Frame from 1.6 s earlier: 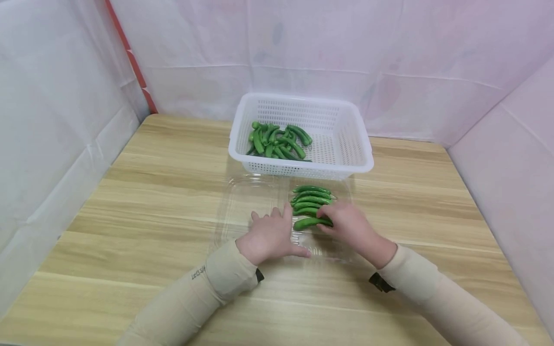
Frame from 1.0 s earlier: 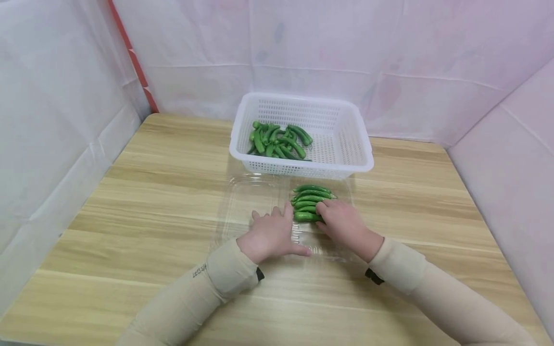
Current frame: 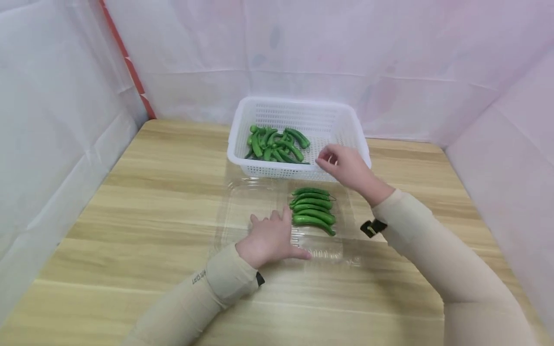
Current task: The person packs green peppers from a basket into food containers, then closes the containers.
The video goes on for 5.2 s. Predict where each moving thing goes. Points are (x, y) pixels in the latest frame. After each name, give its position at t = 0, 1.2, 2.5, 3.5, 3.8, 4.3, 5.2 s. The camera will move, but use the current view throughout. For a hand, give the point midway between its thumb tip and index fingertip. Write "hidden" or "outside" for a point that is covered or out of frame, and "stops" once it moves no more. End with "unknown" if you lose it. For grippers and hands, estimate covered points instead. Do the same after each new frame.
pair of slim dark green peppers: (298, 136) (297, 136) (317, 153) (322, 148) (325, 144) (328, 135) (308, 221)
right hand: (327, 163) (313, 153) (335, 162) (342, 156) (346, 152) (347, 146) (325, 231)

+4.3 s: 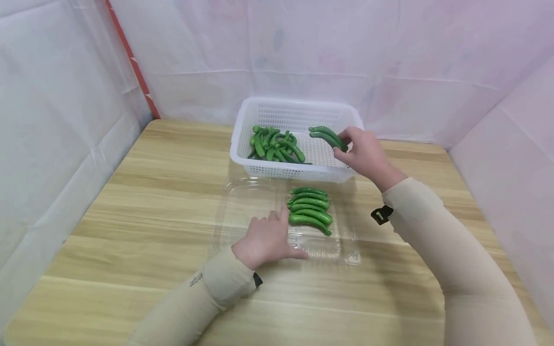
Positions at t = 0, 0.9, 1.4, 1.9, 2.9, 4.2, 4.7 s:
pair of slim dark green peppers: (329, 136) (310, 221) (310, 228) (311, 229) stops
curved green pepper: hidden hidden hidden hidden hidden (291, 147) (299, 138)
right hand: (348, 146) (326, 230) (327, 235) (328, 233) (324, 211) (305, 159) (315, 150)

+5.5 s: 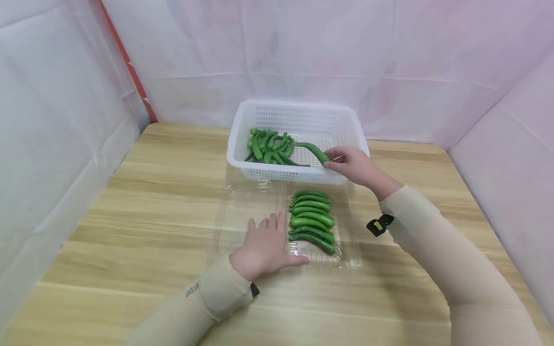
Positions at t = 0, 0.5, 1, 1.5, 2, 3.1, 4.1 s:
curved green pepper: (314, 150) (317, 195) (315, 237) (316, 243) stops
right hand: (334, 159) (341, 203) (337, 247) (339, 256) (335, 257) (316, 162) (310, 156)

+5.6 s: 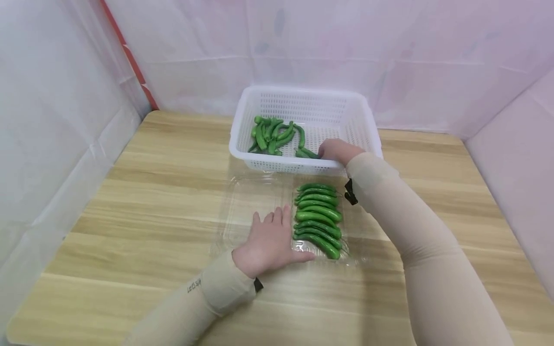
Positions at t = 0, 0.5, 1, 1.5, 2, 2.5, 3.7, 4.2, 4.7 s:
pair of thick green peppers: (308, 154) (309, 151) (311, 155) (311, 148) (330, 133) (336, 139) (316, 184) (316, 186) (322, 187)
right hand: (330, 161) (328, 160) (329, 162) (326, 153) (339, 140) (345, 156) (330, 185) (334, 189) (338, 174)

